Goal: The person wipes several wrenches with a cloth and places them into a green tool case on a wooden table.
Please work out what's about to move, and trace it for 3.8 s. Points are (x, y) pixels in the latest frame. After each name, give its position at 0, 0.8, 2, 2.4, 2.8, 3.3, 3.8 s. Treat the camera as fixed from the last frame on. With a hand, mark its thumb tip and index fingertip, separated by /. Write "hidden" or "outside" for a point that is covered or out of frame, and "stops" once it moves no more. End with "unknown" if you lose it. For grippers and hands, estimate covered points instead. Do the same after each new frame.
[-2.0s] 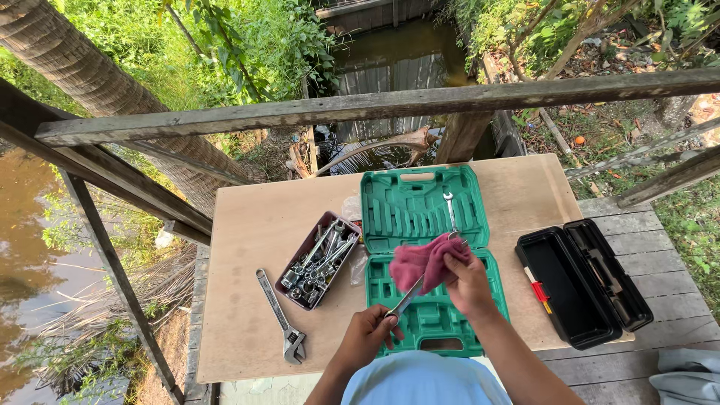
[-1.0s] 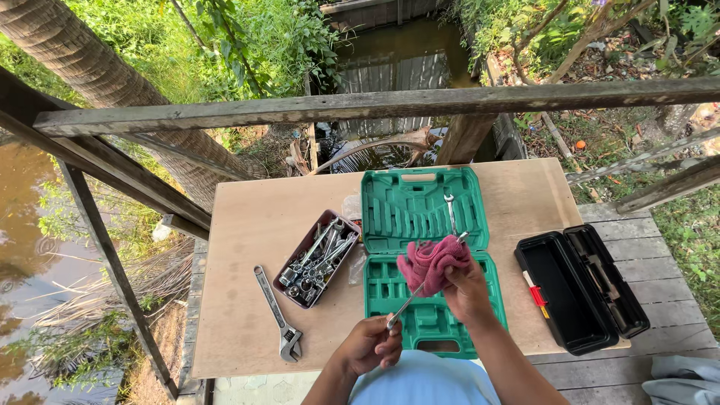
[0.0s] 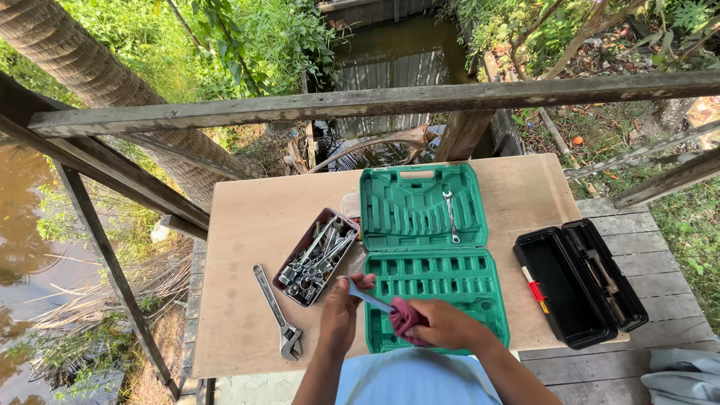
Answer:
maroon cloth: (406, 321) (426, 316) (428, 278) (445, 282) (463, 293) (452, 296) (407, 302)
large combination wrench: (380, 305) (391, 294) (421, 285) (418, 281) (431, 289) (425, 299) (424, 283)
left hand: (342, 279)/(362, 276) (356, 269)/(371, 262) (391, 321)/(383, 292) (371, 303)/(367, 281) (382, 304)/(384, 293) (395, 330)/(393, 321) (408, 312)/(399, 309)
right hand: (411, 336)/(403, 319) (419, 303)/(409, 288) (436, 275)/(440, 258) (460, 274)/(461, 258) (476, 284)/(476, 267) (458, 283)/(454, 270) (406, 312)/(408, 290)

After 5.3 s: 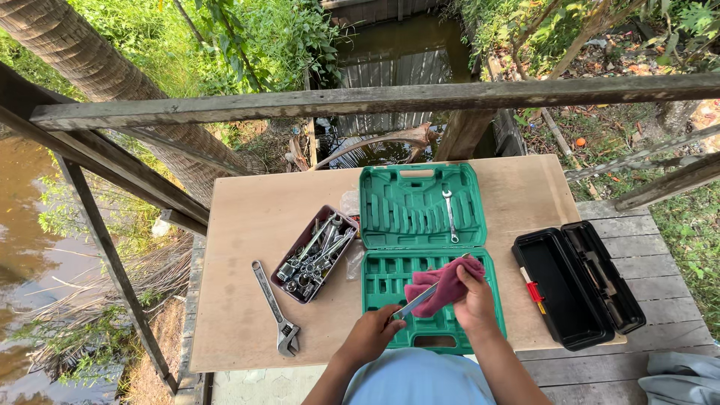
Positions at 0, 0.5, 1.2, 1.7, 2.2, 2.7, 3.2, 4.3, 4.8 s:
maroon cloth: (443, 286) (422, 286) (411, 316) (407, 323) (409, 323) (409, 311) (405, 309) (442, 297) (431, 319)
large combination wrench: (429, 291) (436, 270) (413, 273) (390, 281) (388, 282) (407, 262) (408, 263) (418, 300) (389, 281)
left hand: (401, 324)/(400, 312) (405, 316)/(404, 326) (389, 308)/(396, 307) (393, 287)/(394, 288) (383, 276)/(384, 279) (397, 323)/(398, 322) (397, 315)/(401, 316) (395, 339)/(389, 346) (389, 319)/(385, 331)
right hand: (462, 268)/(459, 262) (430, 275)/(428, 269) (406, 300)/(404, 291) (398, 324)/(394, 309) (401, 325)/(398, 314) (403, 298)/(402, 288) (403, 297)/(401, 291) (434, 283)/(432, 277) (422, 308)/(423, 296)

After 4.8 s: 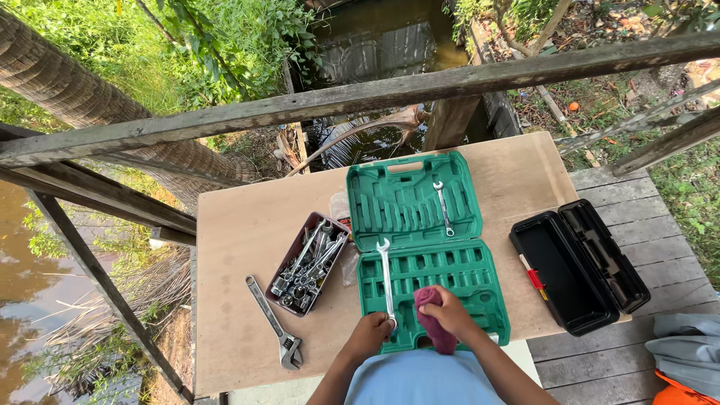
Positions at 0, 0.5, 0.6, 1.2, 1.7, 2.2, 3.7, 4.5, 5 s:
maroon cloth: (433, 318) (437, 311) (442, 302) (484, 274) (492, 265) (490, 268) (477, 219) hidden hidden
large combination wrench: (387, 283) (399, 258) (410, 247) (470, 218) (474, 200) (465, 198) (467, 191) stops
left hand: (391, 323)/(388, 335) (409, 290)/(405, 301) (417, 283)/(415, 291) (467, 251)/(463, 256) (474, 232)/(467, 235) (470, 228)/(464, 230) (468, 227)/(465, 228) (473, 224)/(467, 227) (482, 235)/(478, 226)
right hand: (422, 308)/(423, 296) (415, 291)/(420, 291) (424, 282)/(427, 280) (474, 252)/(474, 244) (481, 230)/(482, 225) (476, 237)/(482, 235) (463, 194)/(470, 194) (468, 197)/(468, 199) (468, 191)/(468, 192)

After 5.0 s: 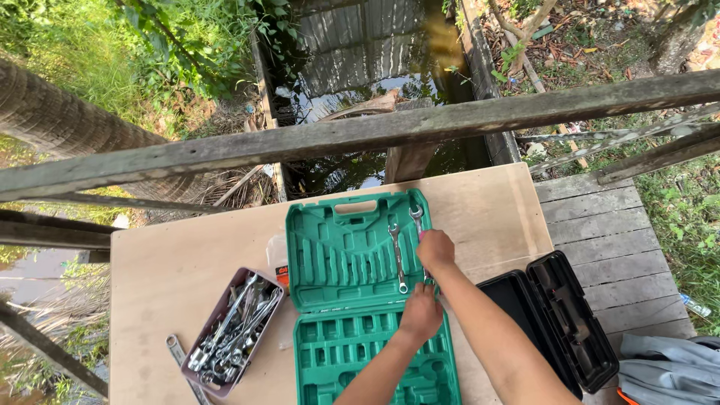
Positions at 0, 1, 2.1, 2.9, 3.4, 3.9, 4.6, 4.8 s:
maroon cloth: hidden (361, 387) outside outside outside outside (345, 403) outside
large combination wrench: (423, 245) (411, 275) stops
small combination wrench: hidden hidden (229, 319) (270, 395) (313, 402) outside outside (326, 399)
left hand: (436, 304)/(433, 291) (285, 388)/(287, 384) (238, 345)/(235, 344) outside outside outside outside outside
right hand: (426, 244)/(426, 244) (353, 360)/(362, 342) (359, 404)/(356, 392) outside/(340, 395) outside outside (346, 397)/(341, 384) outside

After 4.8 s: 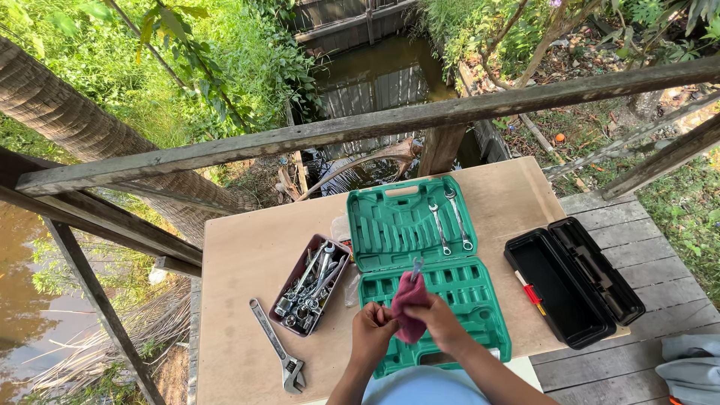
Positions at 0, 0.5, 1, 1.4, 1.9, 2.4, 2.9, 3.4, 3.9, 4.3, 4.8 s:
maroon cloth: (409, 306) (417, 324) (416, 323) (416, 317) (428, 308) (423, 310) (426, 301) (421, 336) (417, 332) (421, 296) (415, 309)
small combination wrench: (409, 290) (419, 294) (416, 293) (421, 300) (416, 312) (423, 305) (414, 309) (396, 312) (411, 311) (417, 293) (415, 304)
left hand: (400, 322)/(382, 322) (408, 330)/(396, 324) (404, 333)/(393, 336) (408, 333)/(408, 332) (404, 335)/(396, 342) (405, 328)/(407, 343) (398, 328)/(396, 335) (373, 295)/(373, 296) (407, 307)/(409, 301) (401, 308)/(399, 293) (401, 327)/(403, 318)
right hand: (408, 308)/(401, 300) (413, 313)/(407, 313) (413, 322)/(408, 319) (413, 324)/(409, 319) (429, 301)/(422, 297) (424, 314)/(418, 304) (431, 300)/(427, 292) (417, 345)/(408, 335) (408, 336)/(405, 324) (423, 297)/(417, 289) (420, 309)/(413, 298)

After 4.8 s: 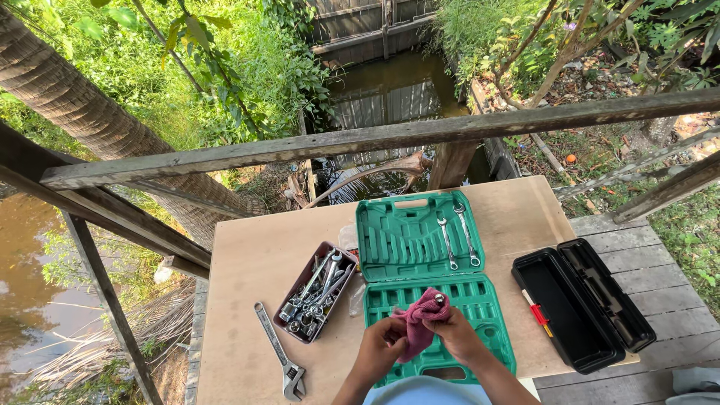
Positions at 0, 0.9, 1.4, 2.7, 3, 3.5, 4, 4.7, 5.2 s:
maroon cloth: (420, 322) (437, 330) (418, 345) (414, 330) (416, 328) (432, 318) (428, 326) (435, 316) (433, 327)
small combination wrench: (420, 316) (409, 319) (408, 317) (432, 305) (432, 303) (413, 327) (425, 316) (416, 325) (407, 326)
left hand: (405, 340)/(408, 330) (387, 319)/(383, 320) (386, 299)/(388, 304) (410, 335)/(412, 336) (409, 335)/(406, 336) (401, 343)/(392, 344) (409, 341)/(404, 342) (404, 340)/(403, 346) (381, 330)/(380, 338)
right hand: (425, 322)/(418, 311) (436, 331)/(430, 321) (414, 349)/(407, 337) (416, 331)/(411, 318) (417, 330)/(412, 322) (435, 308)/(430, 303) (428, 316)/(422, 312) (438, 306)/(435, 299) (432, 323)/(426, 317)

